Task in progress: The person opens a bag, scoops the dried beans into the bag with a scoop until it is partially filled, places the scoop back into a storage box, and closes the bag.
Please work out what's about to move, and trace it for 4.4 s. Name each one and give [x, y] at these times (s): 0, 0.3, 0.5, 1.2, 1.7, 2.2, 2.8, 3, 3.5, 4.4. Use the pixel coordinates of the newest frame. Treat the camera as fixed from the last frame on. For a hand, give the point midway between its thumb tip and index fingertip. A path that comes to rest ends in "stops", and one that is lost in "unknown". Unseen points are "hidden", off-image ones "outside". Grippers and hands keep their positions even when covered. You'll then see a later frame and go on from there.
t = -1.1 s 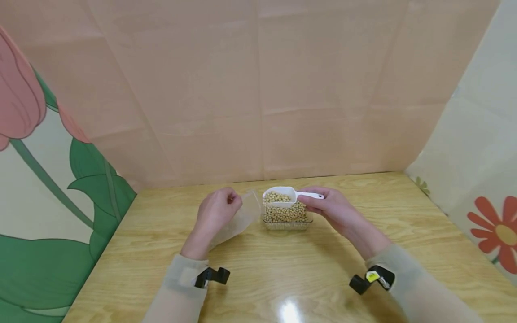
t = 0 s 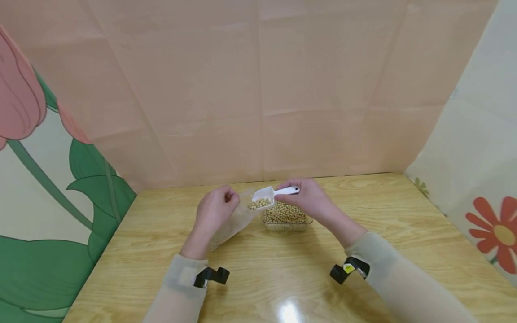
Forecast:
white plastic scoop: [267, 196] [268, 197] [268, 197] [273, 192] [298, 189] [312, 193] [311, 196] [308, 197] [301, 206] [297, 209]
right hand: [285, 196] [285, 196] [284, 196] [293, 192] [317, 189] [328, 192] [324, 194] [321, 194] [315, 203] [312, 207]

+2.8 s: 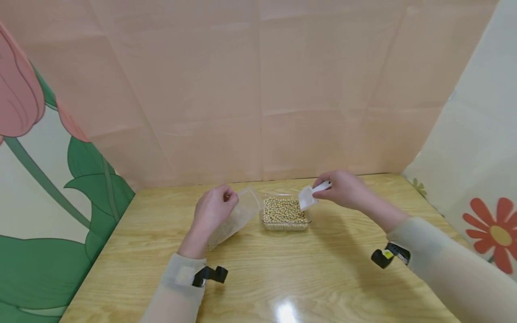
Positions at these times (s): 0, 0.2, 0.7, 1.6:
white plastic scoop: [309, 196] [307, 197] [300, 205] [296, 208]
right hand: [323, 193] [320, 194] [314, 203] [311, 207]

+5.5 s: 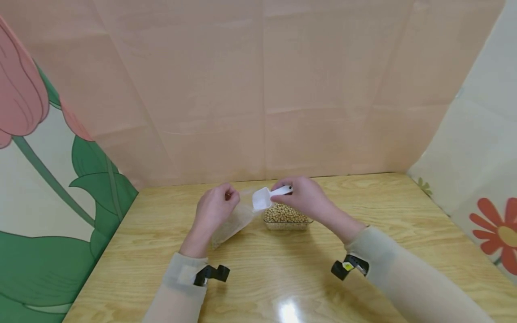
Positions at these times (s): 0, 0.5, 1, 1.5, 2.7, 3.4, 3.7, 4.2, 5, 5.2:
white plastic scoop: [266, 197] [266, 197] [282, 191] [302, 199] [310, 203] [301, 209] [298, 211] [292, 209] [290, 207] [291, 205]
right hand: [282, 196] [283, 196] [302, 190] [321, 197] [323, 199] [316, 207] [314, 209] [308, 207] stops

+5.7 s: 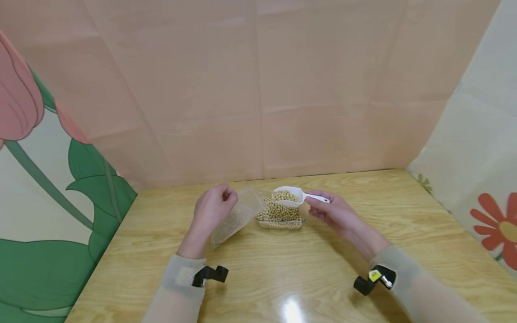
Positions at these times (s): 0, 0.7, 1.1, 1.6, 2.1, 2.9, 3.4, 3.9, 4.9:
white plastic scoop: [293, 196] [277, 190] [268, 193] [266, 195] [265, 196] [285, 186] [279, 201] [281, 207] [299, 202]
right hand: [316, 198] [301, 191] [291, 193] [285, 194] [283, 195] [305, 187] [297, 200] [296, 204] [313, 197]

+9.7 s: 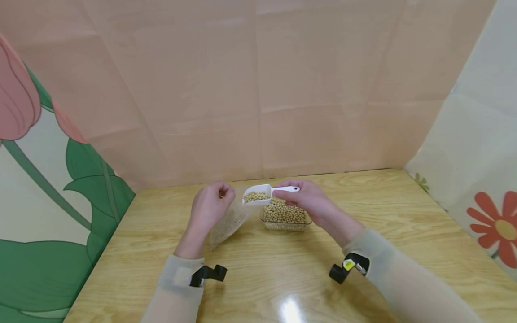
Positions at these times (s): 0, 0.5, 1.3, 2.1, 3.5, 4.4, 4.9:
white plastic scoop: [263, 194] [260, 193] [262, 190] [289, 192] [304, 200] [301, 206] [294, 208]
right hand: [283, 194] [277, 193] [280, 190] [306, 192] [318, 196] [315, 203] [310, 206]

